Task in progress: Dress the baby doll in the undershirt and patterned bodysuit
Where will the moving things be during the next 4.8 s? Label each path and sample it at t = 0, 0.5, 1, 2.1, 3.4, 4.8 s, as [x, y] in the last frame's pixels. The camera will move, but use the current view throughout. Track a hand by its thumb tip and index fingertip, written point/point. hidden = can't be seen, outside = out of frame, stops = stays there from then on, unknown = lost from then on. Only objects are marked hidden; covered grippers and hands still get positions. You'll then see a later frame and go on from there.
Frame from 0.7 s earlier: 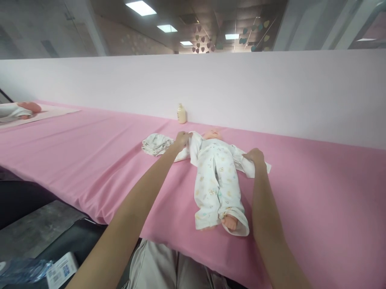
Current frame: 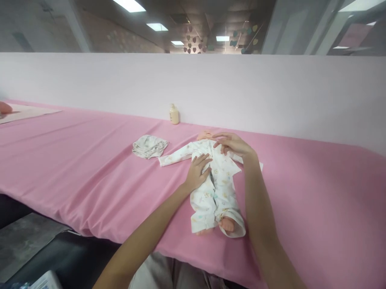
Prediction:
left hand: [210, 167]/[214, 161] [208, 170]/[212, 168] [208, 140]/[207, 139] [204, 141]/[206, 142] [204, 143]/[204, 141] [206, 149]/[209, 148]
right hand: [217, 141]/[214, 139] [211, 140]/[210, 140] [212, 140]/[209, 141] [207, 142]/[206, 143] [208, 143]/[207, 145] [213, 149]/[210, 149]

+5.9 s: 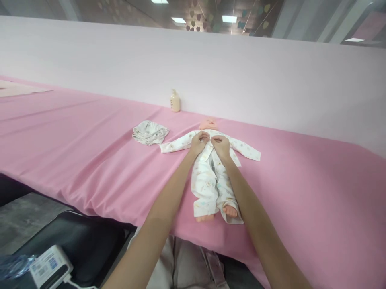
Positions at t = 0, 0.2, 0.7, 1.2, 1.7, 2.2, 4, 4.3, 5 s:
left hand: [209, 139]/[209, 137] [210, 138]/[210, 136] [209, 139]/[209, 134] [210, 141]/[211, 137] [212, 152]/[214, 148] [213, 149]/[215, 150] [212, 151]/[207, 148] unknown
right hand: [212, 140]/[211, 139] [212, 139]/[211, 140] [212, 140]/[212, 140] [214, 138]/[211, 139] [216, 154]/[218, 147] [218, 152]/[215, 153] [215, 151]/[215, 152] [216, 150]/[217, 151] [217, 152]/[213, 152]

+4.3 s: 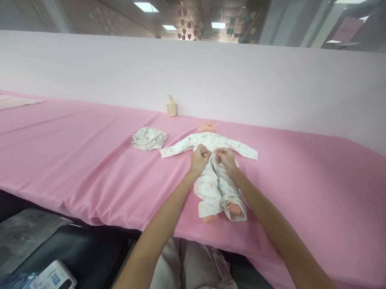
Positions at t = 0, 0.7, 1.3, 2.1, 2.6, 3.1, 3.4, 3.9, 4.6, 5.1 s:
right hand: [216, 151]/[216, 152] [216, 154]/[213, 153] [217, 154]/[213, 153] [216, 154]/[213, 153] [238, 144]/[238, 146] [248, 156]/[247, 153] stops

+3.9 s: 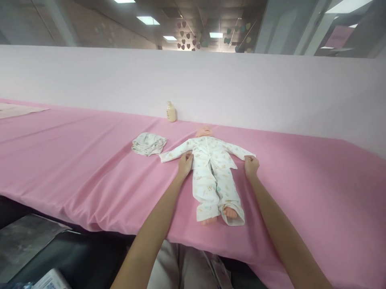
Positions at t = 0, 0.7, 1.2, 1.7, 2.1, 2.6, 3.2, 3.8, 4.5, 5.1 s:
right hand: [247, 159]/[244, 157] [244, 159]/[242, 159] [245, 159]/[243, 157] [245, 161]/[241, 160] [247, 163]/[242, 158] [246, 162]/[242, 158] [247, 163]/[241, 158] [247, 163]/[242, 158] [242, 160]/[240, 160] [215, 135]/[213, 134]

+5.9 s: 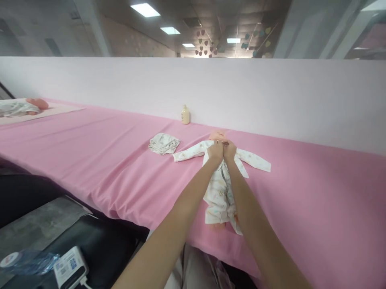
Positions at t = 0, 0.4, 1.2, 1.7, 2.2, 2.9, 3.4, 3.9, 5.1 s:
left hand: [221, 145]/[220, 143] [219, 140]/[219, 142] [219, 151]/[219, 145] [217, 151]/[218, 150] [217, 150]/[219, 151] [217, 149]/[218, 150] [219, 156]/[222, 153] [219, 159]/[219, 159] [219, 159]/[220, 161]
right hand: [223, 142]/[222, 142] [223, 143]/[223, 142] [223, 149]/[220, 146] [221, 150]/[220, 149] [221, 150]/[220, 149] [222, 150]/[219, 149] [224, 156]/[221, 148] [224, 161]/[222, 161] [225, 159]/[224, 161]

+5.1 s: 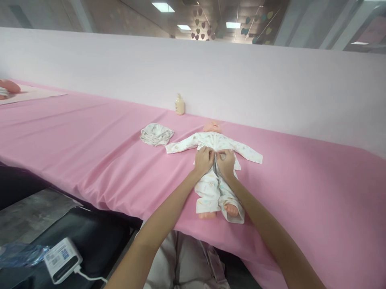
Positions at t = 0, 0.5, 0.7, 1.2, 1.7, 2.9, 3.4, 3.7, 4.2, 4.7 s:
white patterned baby pants: [217, 190] [217, 190] [217, 190] [217, 190] [216, 186] [223, 206] [229, 217] [235, 221] [230, 245] [223, 266]
left hand: [213, 152]/[214, 154] [215, 155]/[215, 152] [209, 152]/[209, 146] [199, 146]/[195, 138] [212, 155]/[207, 152] [213, 222]/[212, 184] [219, 224]/[217, 215] [218, 225]/[221, 226] [213, 237]/[221, 233] [212, 239]/[217, 228]
right hand: [219, 152]/[218, 154] [219, 154]/[218, 149] [229, 148]/[231, 144] [243, 146]/[247, 139] [220, 155]/[222, 154] [226, 202]/[231, 172] [234, 200]/[232, 193] [238, 224]/[234, 201] [235, 244]/[239, 225] [226, 259]/[231, 224]

